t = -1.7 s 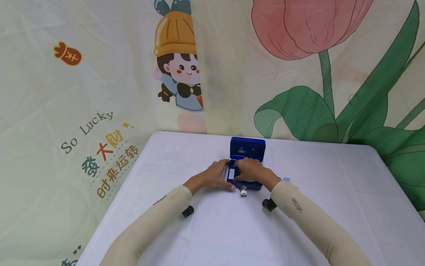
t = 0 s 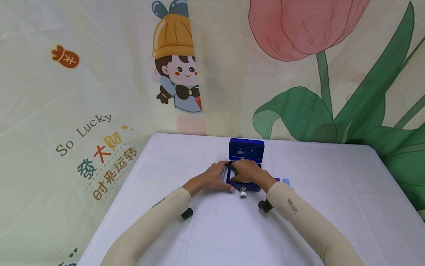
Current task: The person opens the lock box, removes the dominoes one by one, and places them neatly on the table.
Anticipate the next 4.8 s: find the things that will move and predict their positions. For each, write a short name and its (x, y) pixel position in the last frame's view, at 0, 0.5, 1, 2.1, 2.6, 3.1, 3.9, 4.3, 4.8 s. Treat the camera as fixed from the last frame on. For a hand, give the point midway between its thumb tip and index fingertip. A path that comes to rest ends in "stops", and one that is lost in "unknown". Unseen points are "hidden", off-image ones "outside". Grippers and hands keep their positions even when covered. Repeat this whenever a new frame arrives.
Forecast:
white domino: (233, 174) (237, 174) (242, 172) (249, 172) (252, 171) (256, 171) (267, 172) (274, 173) (281, 175)
right hand: (220, 175) (224, 175) (229, 175) (235, 174) (239, 173) (243, 173) (253, 173) (259, 175) (266, 177)

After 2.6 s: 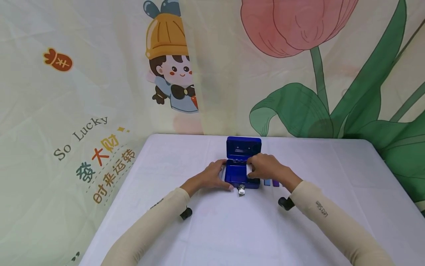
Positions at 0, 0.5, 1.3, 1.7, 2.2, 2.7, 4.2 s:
white domino: (249, 168) (253, 168) (264, 169) (271, 170) (278, 172) (283, 174) (293, 179)
right hand: (236, 171) (241, 171) (251, 171) (257, 172) (264, 174) (269, 175) (277, 181)

